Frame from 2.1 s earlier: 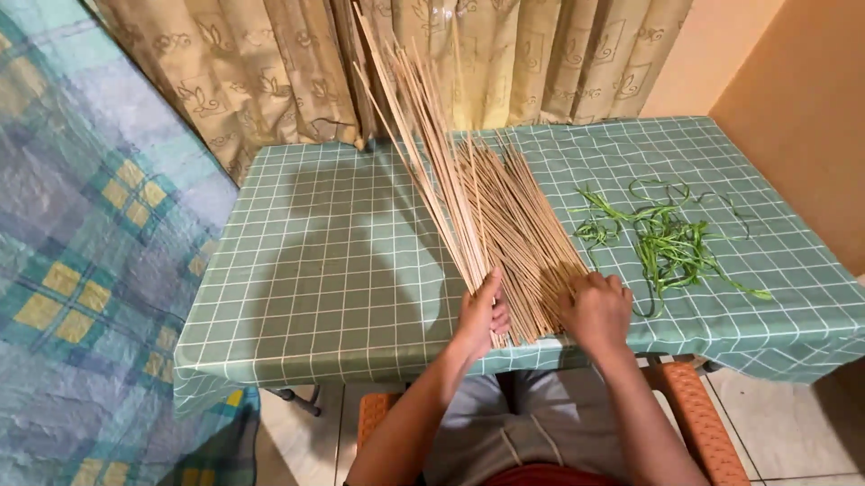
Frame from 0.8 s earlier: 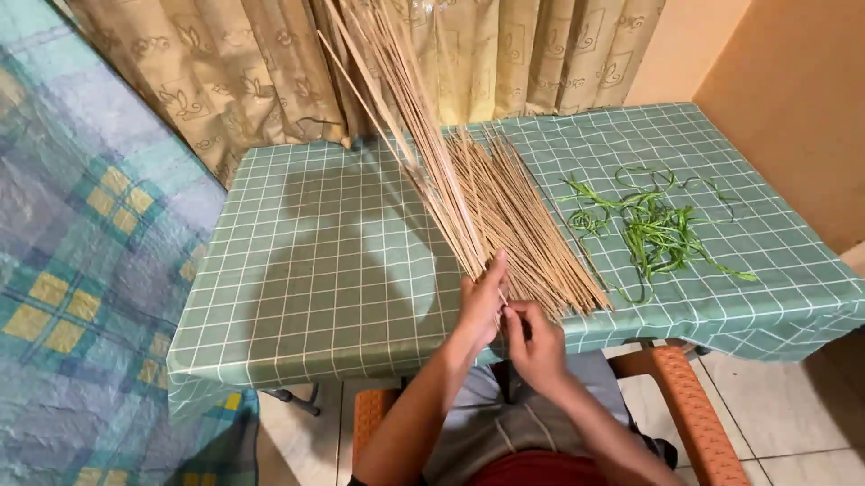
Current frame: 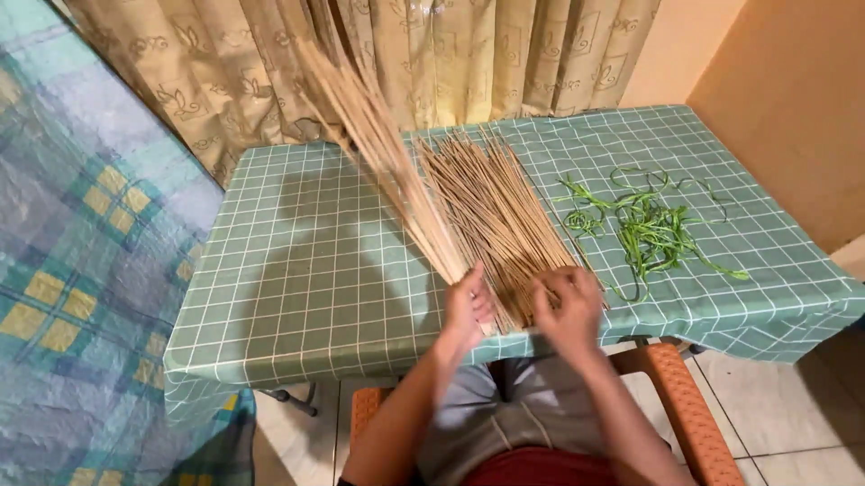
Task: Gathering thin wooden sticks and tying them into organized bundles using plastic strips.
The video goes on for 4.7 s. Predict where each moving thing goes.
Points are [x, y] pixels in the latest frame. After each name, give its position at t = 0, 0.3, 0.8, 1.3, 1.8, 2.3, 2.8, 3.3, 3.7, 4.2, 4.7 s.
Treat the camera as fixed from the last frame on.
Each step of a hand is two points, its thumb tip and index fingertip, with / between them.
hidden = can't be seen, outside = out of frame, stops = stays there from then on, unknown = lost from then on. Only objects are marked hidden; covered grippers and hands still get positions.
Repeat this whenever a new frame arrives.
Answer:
thick bundle of wooden sticks: [403, 189] [388, 199] [414, 188] [383, 204] [428, 199] [502, 173] [500, 188] [474, 199] [475, 200] [430, 200] [413, 220]
left hand: [481, 253]/[475, 291] [459, 254]/[454, 284] [472, 253]/[476, 277] [471, 255]/[482, 280] [499, 271]/[503, 305] [534, 322]/[535, 336] [549, 317]/[543, 334] [539, 320]/[536, 333] [527, 323]/[524, 322] [514, 312]/[513, 326] [513, 304]/[516, 318]
right hand: [534, 281]/[537, 278] [569, 284]/[570, 284] [553, 286]/[548, 282] [511, 311]/[502, 311] [498, 307]/[490, 297] [470, 254]/[512, 202] [483, 217]/[487, 217] [464, 234]/[469, 234] [462, 243]/[480, 221] [590, 232]/[599, 225] [587, 185]/[592, 180]

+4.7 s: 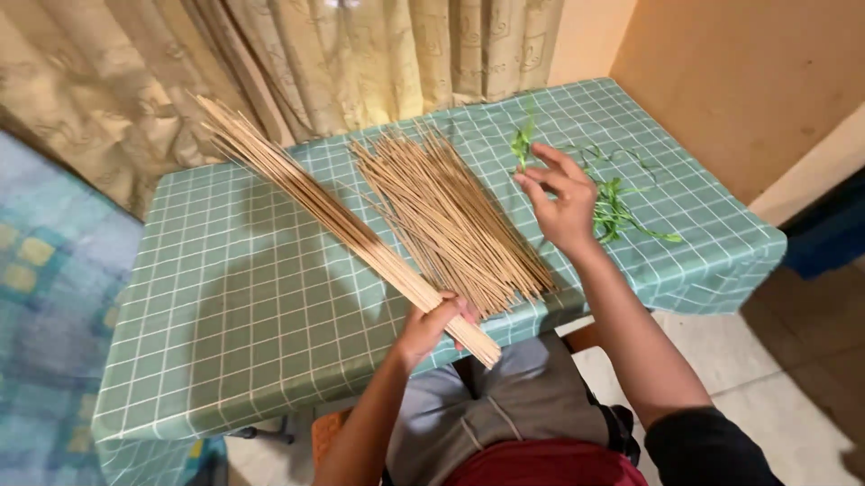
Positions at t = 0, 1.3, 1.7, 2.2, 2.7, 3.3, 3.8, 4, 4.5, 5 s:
thick bundle of wooden sticks: [351, 232] [288, 247] [284, 259] [314, 242] [297, 243] [294, 269] [294, 314] [293, 300] [290, 302] [264, 311]
green plastic strip: [522, 146] [483, 226] [449, 245] [450, 267] [446, 293] [455, 256] [444, 250] [442, 252] [438, 255] [429, 287]
left hand: [466, 303]/[472, 316] [391, 277]/[397, 285] [372, 274]/[383, 288] [419, 287]/[422, 301] [411, 282]/[417, 288] [407, 270]/[414, 273] [425, 263]/[430, 266] [424, 265]/[426, 270] [419, 262]/[426, 261] [395, 258]/[401, 262]
right hand: [519, 175]/[524, 168] [563, 158]/[566, 155] [564, 235]/[567, 178] [419, 288]/[419, 286] [456, 315]/[442, 310] [500, 239]/[486, 241] [451, 274]/[444, 294] [444, 276]/[439, 303] [445, 287]/[439, 293] [438, 304]/[427, 296]

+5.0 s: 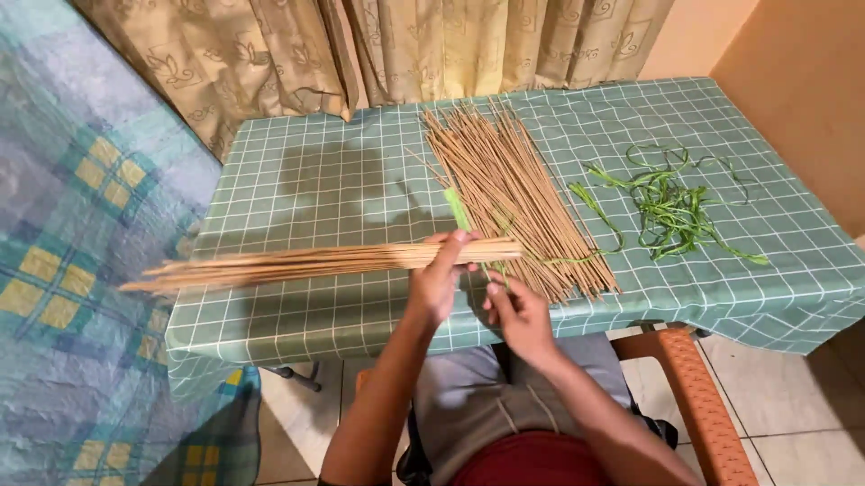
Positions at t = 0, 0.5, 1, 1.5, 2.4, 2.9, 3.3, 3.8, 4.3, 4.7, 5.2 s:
thick bundle of wooden sticks: [331, 262] [329, 241] [300, 252] [300, 278] [382, 241] [304, 255] [362, 261] [336, 242] [314, 259] [300, 259] [319, 261]
green plastic strip: [489, 267] [510, 252] [495, 268] [478, 254] [504, 305] [495, 263] [503, 270] [528, 301] [500, 265] [498, 265] [482, 267]
left hand: [462, 233]/[465, 238] [505, 275]/[504, 276] [478, 247]/[465, 212] [453, 228]/[450, 222] [483, 293]/[490, 284] [474, 258]/[475, 253] [474, 253]/[476, 250] [511, 292]/[515, 295] [485, 260]/[485, 252] [484, 253]/[482, 247] [467, 251]/[463, 245]
right hand: [494, 287]/[484, 276] [526, 244]/[522, 236] [520, 272]/[527, 279] [509, 299]/[505, 299] [532, 224]/[511, 217] [544, 251]/[538, 253] [516, 316]/[497, 319] [527, 256]/[513, 259] [531, 235]/[524, 238] [508, 322]/[518, 319] [509, 306]/[507, 304]

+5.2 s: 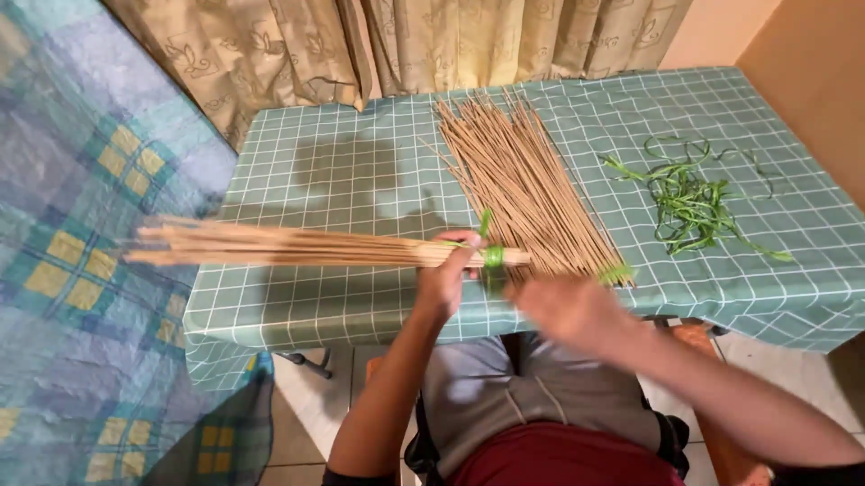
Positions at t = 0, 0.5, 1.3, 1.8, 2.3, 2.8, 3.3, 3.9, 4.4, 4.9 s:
thick bundle of wooden sticks: [331, 248] [319, 239] [288, 260] [299, 232] [314, 246] [311, 248] [311, 254] [304, 257] [304, 259] [272, 302]
green plastic strip: [493, 257] [491, 257] [493, 249] [496, 256] [507, 251] [502, 245] [501, 247] [504, 260] [495, 259] [509, 265]
left hand: [478, 241]/[475, 235] [477, 245]/[475, 239] [483, 240]/[480, 232] [490, 246]/[487, 239] [498, 254]/[493, 244] [492, 244]/[488, 236] [497, 247]/[492, 238] [491, 247]/[486, 241] [492, 248]/[489, 245] [515, 259]/[510, 254]
right hand: [519, 296]/[518, 294] [518, 292]/[522, 301] [517, 265]/[503, 262] [503, 248]/[502, 250] [507, 250]/[520, 249] [509, 252]/[520, 221] [506, 249]/[503, 242] [508, 261]/[499, 249] [498, 265]/[499, 256] [513, 257]/[510, 247]

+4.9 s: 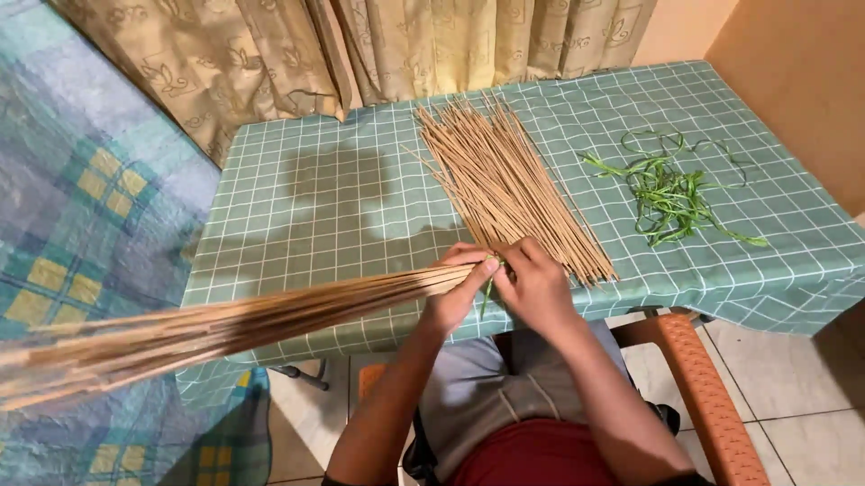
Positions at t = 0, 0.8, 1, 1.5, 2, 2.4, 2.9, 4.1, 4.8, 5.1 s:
thick bundle of wooden sticks: [257, 321] [302, 243] [330, 239] [359, 199] [589, 155] [584, 167] [594, 181] stops
green plastic strip: [492, 270] [482, 269] [486, 281] [522, 272] [634, 230] [630, 228] [647, 249] stops
small bunch of thin wooden sticks: hidden hidden hidden hidden hidden hidden hidden hidden [540, 160] [471, 237]
left hand: [498, 262]/[494, 258] [459, 246]/[454, 244] [466, 254]/[458, 249] [488, 265]/[478, 244] [464, 252]/[462, 252] [445, 242]/[442, 245] [433, 236]/[434, 241] [450, 255]/[485, 294] [438, 221]/[459, 230] [463, 229]/[472, 224]
right hand: [497, 261]/[494, 251] [504, 285]/[513, 294] [503, 294]/[514, 289] [505, 290]/[499, 258] [629, 245]/[641, 227] [631, 250]/[640, 227] [558, 250]/[577, 239] [577, 241]/[579, 241] [595, 229]/[589, 230] [531, 254]/[523, 255]

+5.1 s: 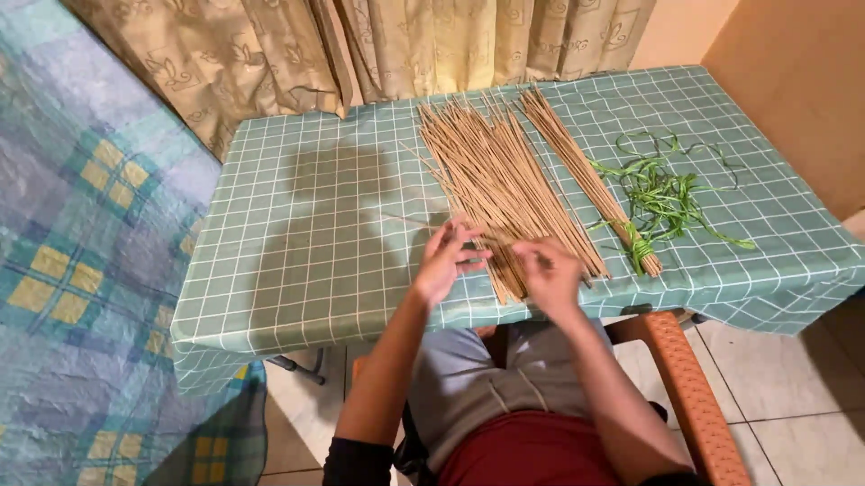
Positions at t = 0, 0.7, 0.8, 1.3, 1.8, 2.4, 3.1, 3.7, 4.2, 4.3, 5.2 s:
small bunch of thin wooden sticks: [466, 231] [393, 234] [395, 233] [393, 231] [392, 231] [391, 235] [416, 181] [432, 188] stops
left hand: [459, 223]/[468, 219] [446, 222]/[460, 234] [446, 222]/[460, 235] [448, 222]/[462, 241] [451, 221]/[464, 241] [453, 223]/[465, 239] [417, 214]/[445, 228] [438, 226]/[456, 212] [442, 227]/[459, 218] stops
right hand: [525, 249]/[517, 250] [512, 254]/[512, 249] [515, 251]/[515, 245] [508, 253]/[510, 251] [508, 251]/[510, 251] [512, 248]/[511, 250] [507, 266]/[513, 257] [529, 255]/[529, 256] [539, 259]/[543, 259] [541, 265]/[545, 262] [579, 235]/[576, 228]

